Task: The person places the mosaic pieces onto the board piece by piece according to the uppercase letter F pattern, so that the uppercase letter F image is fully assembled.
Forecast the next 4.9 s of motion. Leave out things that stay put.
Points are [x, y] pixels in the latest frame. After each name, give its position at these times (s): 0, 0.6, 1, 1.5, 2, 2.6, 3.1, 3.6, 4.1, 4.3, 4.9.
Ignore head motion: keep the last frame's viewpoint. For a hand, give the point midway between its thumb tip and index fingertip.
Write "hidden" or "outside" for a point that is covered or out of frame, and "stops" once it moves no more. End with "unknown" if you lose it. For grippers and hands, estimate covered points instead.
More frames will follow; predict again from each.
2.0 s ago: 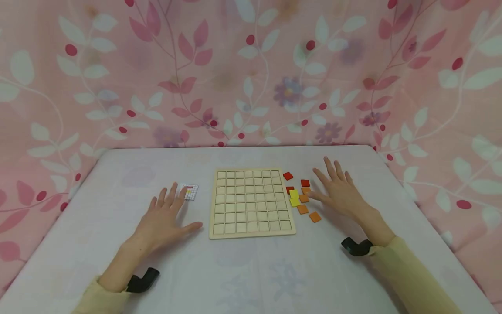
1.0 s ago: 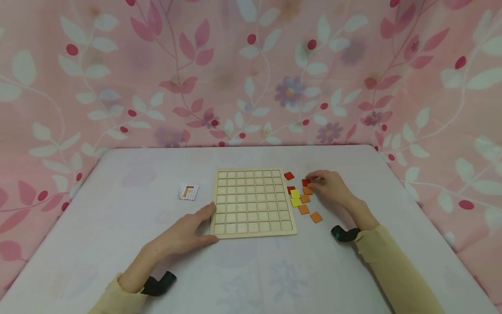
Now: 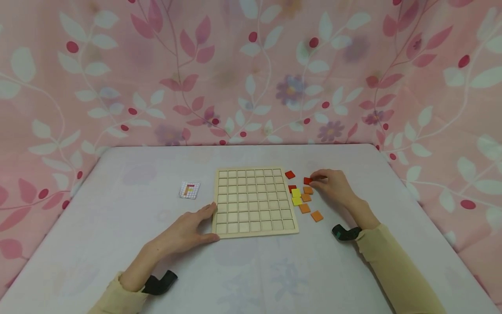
red square tile: [307, 181] [292, 172] [271, 169] [260, 175] [260, 179] stops
right hand: [309, 182] [295, 173] [272, 169] [262, 175] [261, 178] [261, 178] [261, 178] [264, 170] [284, 167] [289, 168] [292, 172]

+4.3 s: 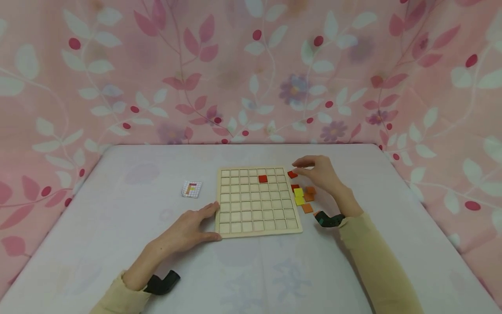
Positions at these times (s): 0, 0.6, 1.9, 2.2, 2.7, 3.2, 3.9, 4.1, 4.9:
red square tile: [292, 174] [292, 175] [292, 176] [292, 176] [293, 175] [284, 171] [261, 174] [258, 174] [254, 179]
right hand: [292, 168] [295, 172] [294, 177] [294, 176] [295, 175] [287, 171] [262, 173] [259, 174] [255, 179]

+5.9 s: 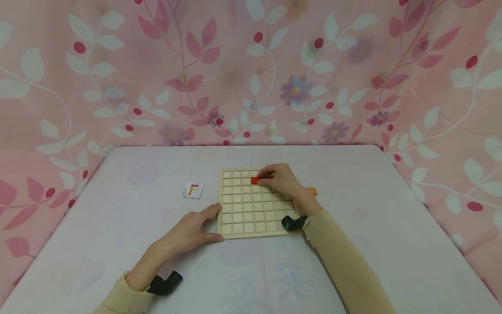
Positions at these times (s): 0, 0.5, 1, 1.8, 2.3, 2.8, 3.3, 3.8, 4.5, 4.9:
red square tile: [296, 188] [296, 188] [296, 188] [296, 188] [296, 189] [296, 188] [296, 189] [298, 185] [272, 176] [254, 176]
right hand: [256, 180] [256, 180] [258, 175] [299, 185] [299, 189] [299, 189] [299, 189] [300, 185] [274, 176] [256, 176]

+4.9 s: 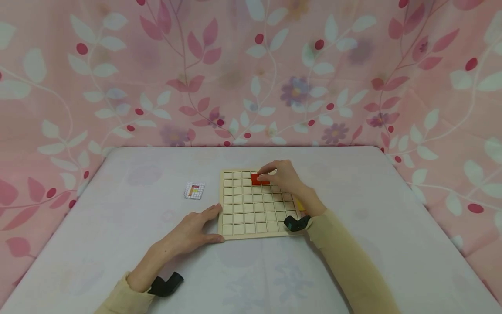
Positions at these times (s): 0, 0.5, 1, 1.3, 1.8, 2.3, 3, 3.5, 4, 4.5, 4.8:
red square tile: [255, 176] [246, 180] stops
right hand: [256, 177] [246, 179] [246, 180] [247, 181] [247, 181] [247, 181] [246, 181] [248, 178] [290, 176] [313, 186] [312, 191]

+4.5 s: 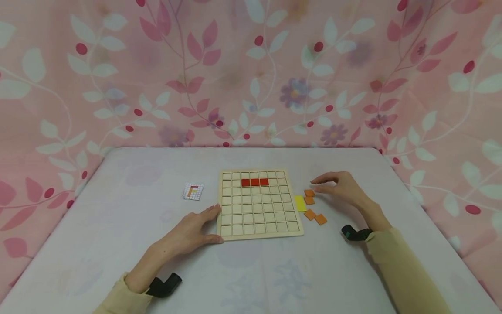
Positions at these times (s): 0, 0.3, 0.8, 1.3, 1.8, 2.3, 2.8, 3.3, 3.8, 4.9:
orange square tile: [309, 193] [309, 193] [309, 192] [309, 192] [300, 184] [275, 183] [257, 184] [248, 187] stops
right hand: [312, 187] [311, 192] [311, 194] [311, 193] [301, 185] [276, 184] [257, 187] [247, 188] stops

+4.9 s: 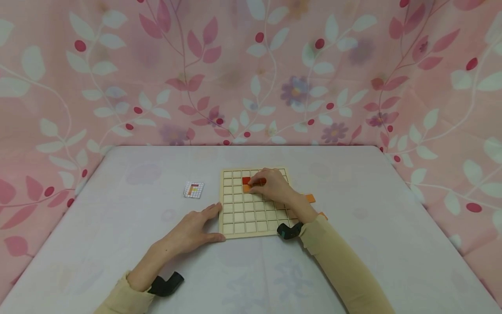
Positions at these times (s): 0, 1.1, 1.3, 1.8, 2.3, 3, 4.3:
orange square tile: [311, 198] [311, 198] [311, 198] [311, 198] [311, 198] [309, 197] [294, 181]
right hand: [246, 188] [270, 179] [286, 180] [307, 184] [312, 190] [311, 197] [297, 182]

